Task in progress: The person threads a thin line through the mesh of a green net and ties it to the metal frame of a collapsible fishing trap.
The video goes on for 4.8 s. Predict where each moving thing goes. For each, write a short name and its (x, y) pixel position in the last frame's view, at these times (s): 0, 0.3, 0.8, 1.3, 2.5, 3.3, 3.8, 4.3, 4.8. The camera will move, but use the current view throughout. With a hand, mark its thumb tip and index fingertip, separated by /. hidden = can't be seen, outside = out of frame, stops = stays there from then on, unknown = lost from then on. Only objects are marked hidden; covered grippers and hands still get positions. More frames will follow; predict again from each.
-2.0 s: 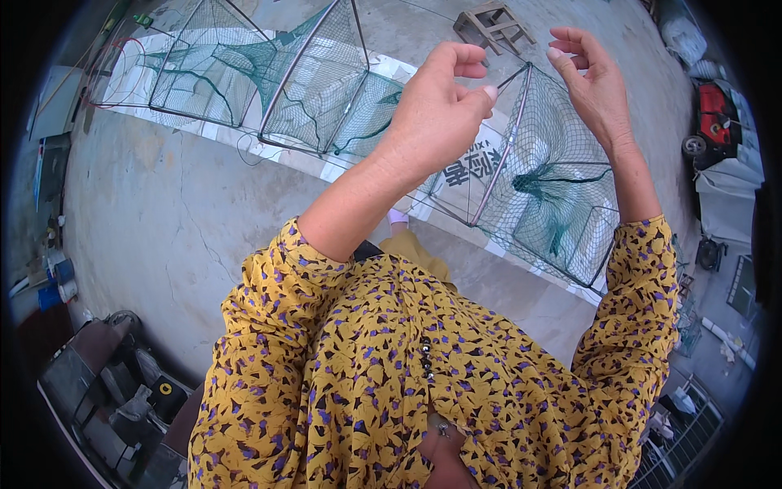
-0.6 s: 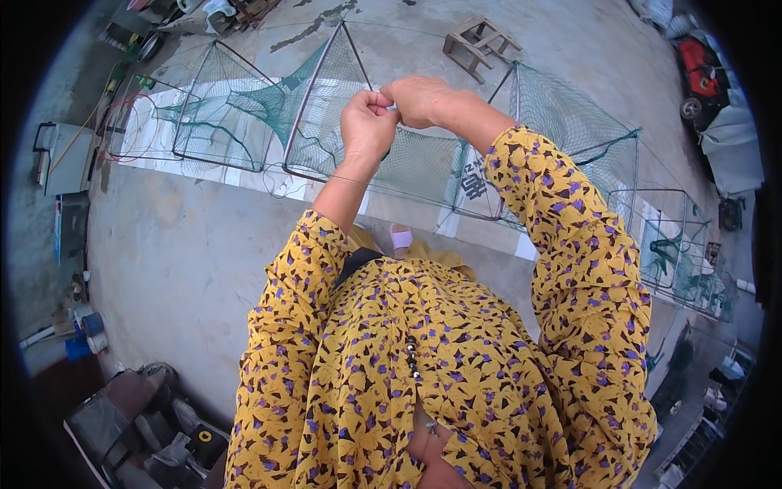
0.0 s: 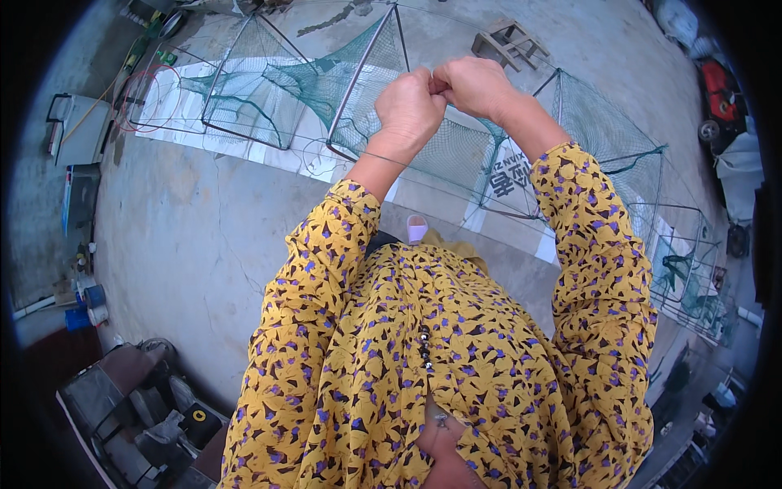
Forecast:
thin green line: (433, 81) (446, 85) (443, 88) (495, 76) hidden (490, 55) (455, 107) (437, 106) (442, 109)
green net fishing trap with metal frame: (450, 144) (455, 136) (452, 140) (450, 142) (464, 120) (455, 142) (451, 144) (449, 150) (449, 152)
left hand: (437, 96)/(427, 91) (434, 92)/(425, 92) (423, 90)/(416, 92) (421, 90)/(414, 92) (433, 90)/(424, 88) (427, 101)/(418, 107) (429, 102)/(423, 109) stops
right hand: (445, 96)/(441, 89) (463, 85)/(460, 64) (550, 76)/(561, 73) (542, 63)/(547, 49) (326, 144)/(328, 131) (630, 21)/(615, 15) (481, 112)/(489, 119) (454, 109)/(457, 107) (459, 112)/(458, 109)

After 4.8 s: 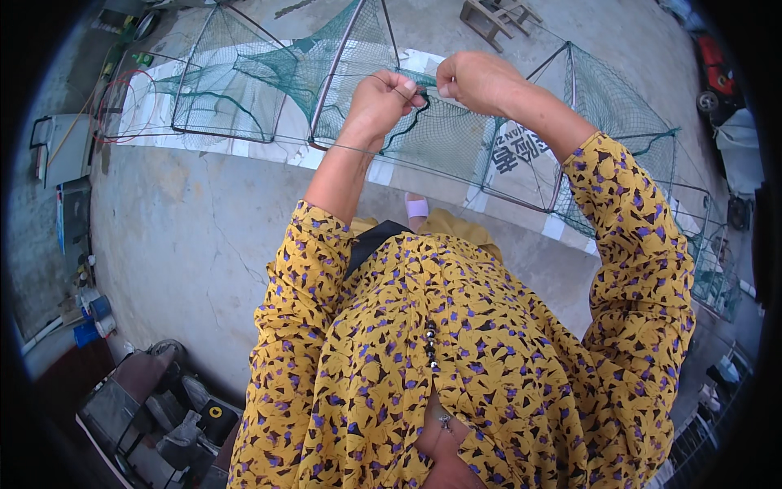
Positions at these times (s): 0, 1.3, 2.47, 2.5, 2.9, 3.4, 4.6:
right hand: (450, 91)/(449, 87) (444, 90)/(455, 89) (439, 85)/(436, 78) (439, 85)/(435, 77) (436, 84)/(432, 72) (430, 87)/(432, 77) (444, 100)/(456, 108)

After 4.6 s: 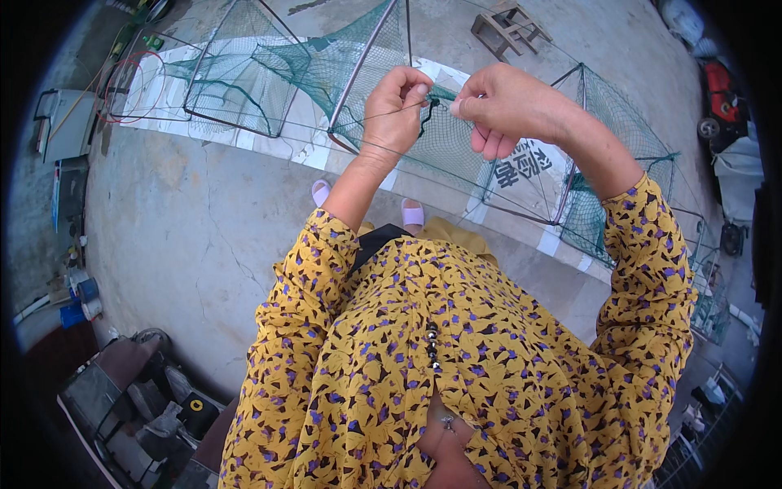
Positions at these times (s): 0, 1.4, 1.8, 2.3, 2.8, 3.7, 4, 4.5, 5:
thin green line: (437, 101) (404, 88) (428, 102) (437, 88) (458, 99) (461, 85) (429, 94) (439, 109) (439, 106)
left hand: (426, 87)/(427, 84) (412, 100)/(412, 98) (421, 99)/(425, 96) (426, 96)/(431, 93) (440, 95)/(438, 98) (434, 113)/(425, 99) (434, 105)/(432, 107) stops
right hand: (455, 108)/(465, 117) (414, 90)/(412, 75) (453, 103)/(454, 91) (453, 70)/(457, 81) (480, 99)/(490, 96) (494, 34)/(503, 41) (429, 78)/(444, 78) (451, 101)/(453, 97) (450, 97)/(449, 95)

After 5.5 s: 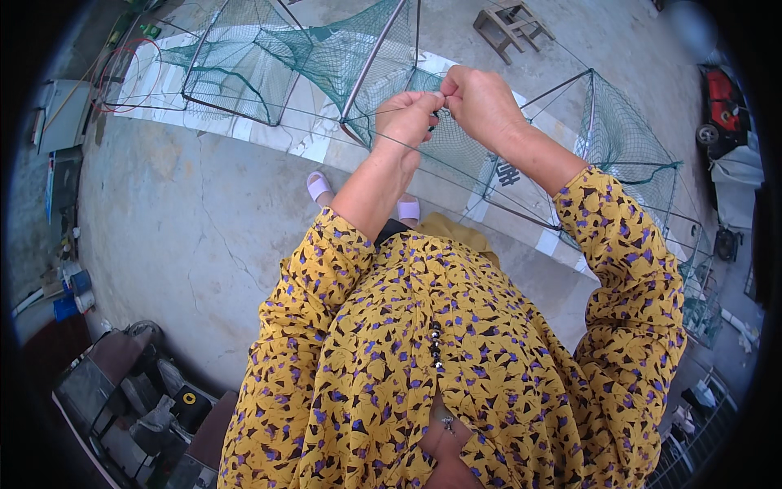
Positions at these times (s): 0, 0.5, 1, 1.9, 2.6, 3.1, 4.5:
thin green line: (444, 99) (443, 102) (442, 105) (430, 93) (440, 87) (437, 90) (417, 51)
left hand: (441, 98)/(440, 99) (444, 99)/(438, 101) (445, 104)/(440, 105) (428, 92)/(427, 94) (438, 86)/(441, 88) (432, 90)/(430, 87) (446, 102)/(429, 87)
right hand: (453, 95)/(454, 90) (452, 98)/(452, 97) (448, 103)/(448, 95) (441, 93)/(450, 98) (452, 61)/(443, 68) (450, 90)/(454, 85) outside/(422, 12)

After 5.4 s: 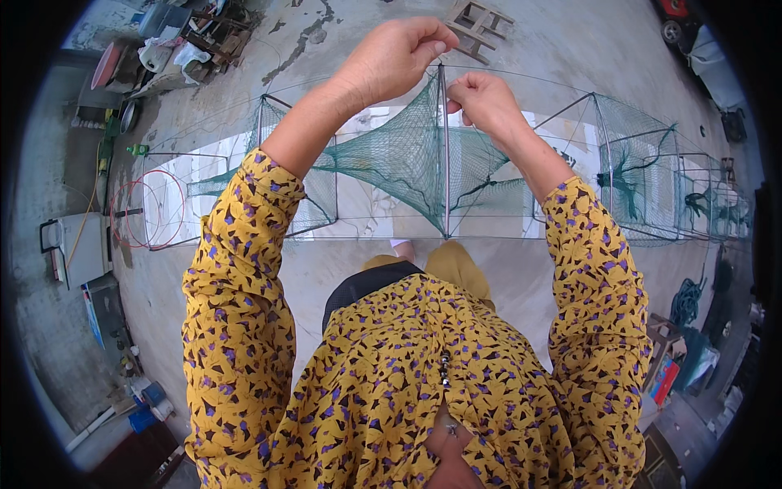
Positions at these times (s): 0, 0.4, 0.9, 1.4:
thin green line: (445, 67) (428, 99) (410, 108) (406, 108)
green net fishing trap with metal frame: (464, 165) (459, 197) (447, 205) (446, 204)
left hand: (444, 47)/(451, 43) (417, 89)/(422, 91) (410, 105)/(413, 107) (400, 88)/(400, 86)
right hand: (451, 88)/(450, 99) (431, 117)/(425, 122) (417, 128)/(410, 126) (411, 114)/(409, 102)

